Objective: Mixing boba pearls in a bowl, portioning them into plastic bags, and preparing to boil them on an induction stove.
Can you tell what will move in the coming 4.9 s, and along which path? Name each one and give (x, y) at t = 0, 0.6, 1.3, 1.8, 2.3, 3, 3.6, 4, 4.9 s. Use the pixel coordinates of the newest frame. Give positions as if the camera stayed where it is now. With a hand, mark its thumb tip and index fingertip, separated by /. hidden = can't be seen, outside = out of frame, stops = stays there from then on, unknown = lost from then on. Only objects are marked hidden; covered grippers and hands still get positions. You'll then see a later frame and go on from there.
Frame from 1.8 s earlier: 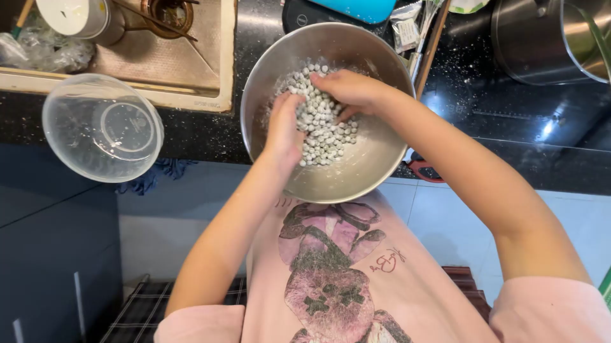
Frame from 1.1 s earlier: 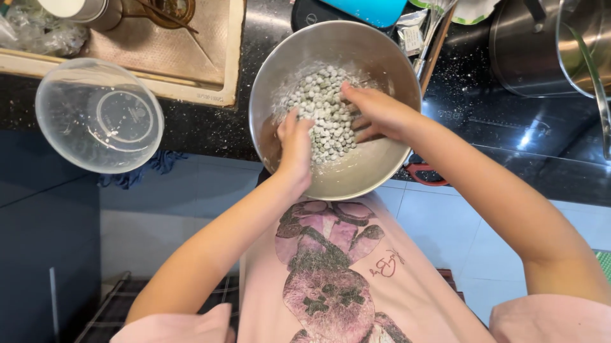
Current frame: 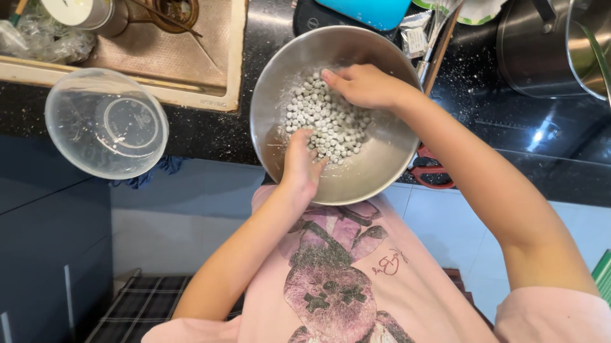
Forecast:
flour-coated boba pearls: (326, 117) (329, 115) (330, 116) (337, 121) (335, 121) (343, 114) (336, 103) (329, 107) (340, 108)
left hand: (308, 132)/(311, 127) (323, 149)/(305, 123) (329, 101)/(336, 97) (328, 168)/(328, 167) (328, 122)/(329, 119) (332, 82)/(316, 76) (337, 99)/(334, 92) (320, 153)/(317, 144) (324, 111)/(300, 80)
right hand: (325, 76)/(334, 88) (358, 106)/(350, 107) (336, 79)/(337, 99) (337, 81)/(338, 75) (336, 90)/(326, 100) (382, 109)/(366, 120) (360, 89)/(345, 91) (340, 57)/(343, 55) (395, 84)/(394, 92)

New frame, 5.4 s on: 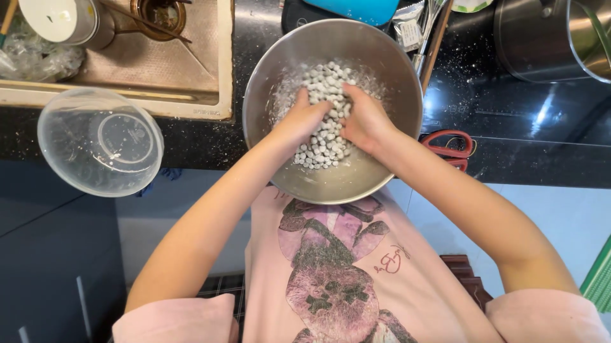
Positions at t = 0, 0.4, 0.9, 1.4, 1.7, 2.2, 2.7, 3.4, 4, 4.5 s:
flour-coated boba pearls: (327, 112) (323, 119) (316, 137) (325, 137) (324, 138) (331, 132) (320, 135) (330, 134) (328, 126) (335, 125)
left hand: (327, 104)/(318, 93) (326, 157)/(314, 125) (302, 140)/(299, 132) (320, 179)/(306, 140) (308, 158)/(292, 141) (322, 121)/(327, 100) (308, 163)/(286, 150) (320, 172)/(298, 145) (323, 133)/(319, 113) (329, 152)/(331, 133)
right hand: (345, 86)/(333, 87) (347, 104)/(345, 96) (312, 93)/(313, 103) (357, 144)/(342, 141) (332, 98)/(332, 93) (348, 102)/(334, 119) (331, 96)/(337, 96) (350, 126)/(344, 112) (343, 112)/(335, 117) (361, 146)/(356, 114)

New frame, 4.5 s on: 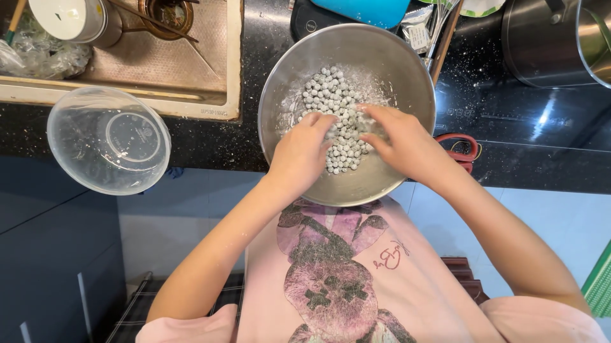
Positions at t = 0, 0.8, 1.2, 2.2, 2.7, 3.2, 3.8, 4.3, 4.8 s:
flour-coated boba pearls: (336, 117) (347, 156) (347, 156) hidden hidden hidden hidden hidden hidden
left hand: (330, 145)/(332, 125) (246, 210)/(259, 175) (210, 297)/(211, 266) (109, 264)/(109, 245) outside outside outside outside outside
right hand: (362, 139)/(357, 106) (365, 166)/(342, 154) (289, 247)/(267, 238) (122, 200)/(123, 203) (11, 34)/(1, 17) outside outside outside (105, 127)/(89, 88)

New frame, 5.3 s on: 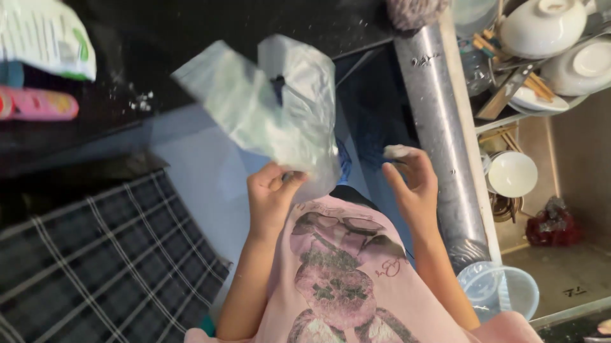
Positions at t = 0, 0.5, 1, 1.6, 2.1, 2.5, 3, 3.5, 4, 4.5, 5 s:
empty clear plastic bag: (277, 110) (313, 164) (320, 166) (294, 163) (293, 179) (315, 127) (360, 145) (347, 155) (438, 174) (367, 185) (419, 189)
left hand: (305, 178)/(302, 169) (327, 207)/(311, 203) (317, 195)/(310, 183) (223, 181)/(223, 185) (214, 181)/(199, 209) (258, 183)/(221, 154) (303, 127)/(313, 121) (284, 148)/(283, 139) (390, 113)/(393, 105) (333, 147)/(331, 141) (392, 132)/(400, 125)
right hand: (385, 167)/(394, 154) (331, 174)/(326, 170) (332, 183)/(329, 162) (373, 147)/(385, 145) (356, 167)/(363, 156) (350, 185)/(377, 121) (417, 161)/(425, 145) (363, 209)/(365, 223) (468, 232)/(460, 231) (365, 244)/(361, 246) (436, 236)/(422, 232)

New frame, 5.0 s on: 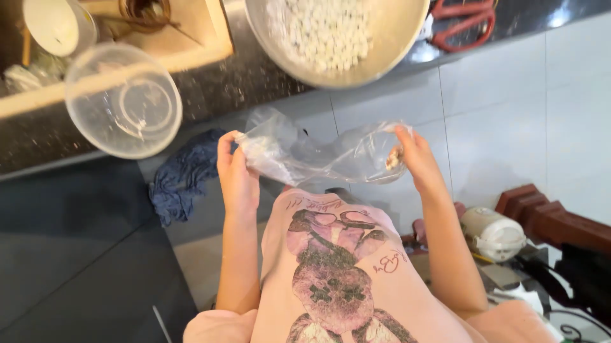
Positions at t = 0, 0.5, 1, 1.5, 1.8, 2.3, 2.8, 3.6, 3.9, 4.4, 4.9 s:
stainless steel mixing bowl: (337, 19) (337, 19) (341, 95) (339, 97) (340, 98) (340, 95) (336, 95) (338, 98) (336, 95) (337, 76) (340, 37)
flour-coated boba pearls: (327, 29) (327, 29) (323, 114) (324, 121) (327, 120) (322, 118) (319, 115) (326, 120) (324, 115) (327, 99) (327, 69)
empty clear plastic bag: (320, 154) (297, 192) (282, 201) (279, 201) (281, 202) (282, 203) (283, 203) (283, 205) (285, 201) (290, 182) (252, 185)
left hand: (245, 147)/(241, 134) (271, 123)/(258, 131) (258, 125)/(253, 146) (255, 124)/(250, 143) (256, 125)/(251, 144) (255, 124)/(252, 143) (254, 122)/(252, 139) (257, 122)/(255, 141) (257, 119)/(254, 140) (291, 161)/(260, 163) (258, 193)/(241, 207)
right hand: (400, 129)/(390, 131) (356, 141)/(356, 86) (322, 141)/(306, 101) (354, 92)/(330, 80) (350, 94)/(346, 88) (320, 136)/(313, 110) (343, 96)/(325, 87) (367, 125)/(353, 123) (319, 146)/(299, 129) (382, 73)/(381, 56) (414, 39)/(401, 30)

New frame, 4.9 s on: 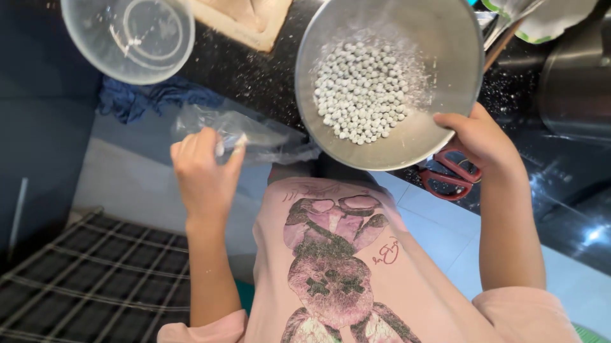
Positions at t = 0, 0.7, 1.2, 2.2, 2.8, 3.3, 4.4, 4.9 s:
stainless steel mixing bowl: (389, 74) (414, 55) (368, 112) (300, 149) (320, 100) (325, 90) (342, 110) (435, 79)
flour-coated boba pearls: (361, 91) (369, 79) (344, 129) (298, 164) (298, 114) (305, 111) (327, 130) (393, 96)
empty clear plastic bag: (243, 135) (259, 144) (244, 172) (225, 127) (197, 151) (207, 162) (216, 133) (249, 165)
left hand: (243, 146)/(221, 147) (205, 150)/(209, 153) (224, 160)/(207, 145) (245, 204)/(257, 182) (238, 203)/(228, 186) (213, 192)/(201, 186) (199, 119)/(207, 111) (234, 72)/(240, 98)
right hand: (438, 116)/(432, 104) (453, 120)/(454, 93) (425, 142)/(420, 122) (356, 154)/(342, 128) (368, 130)/(366, 102) (379, 129)/(377, 97) (403, 132)/(397, 86) (472, 148)/(486, 106)

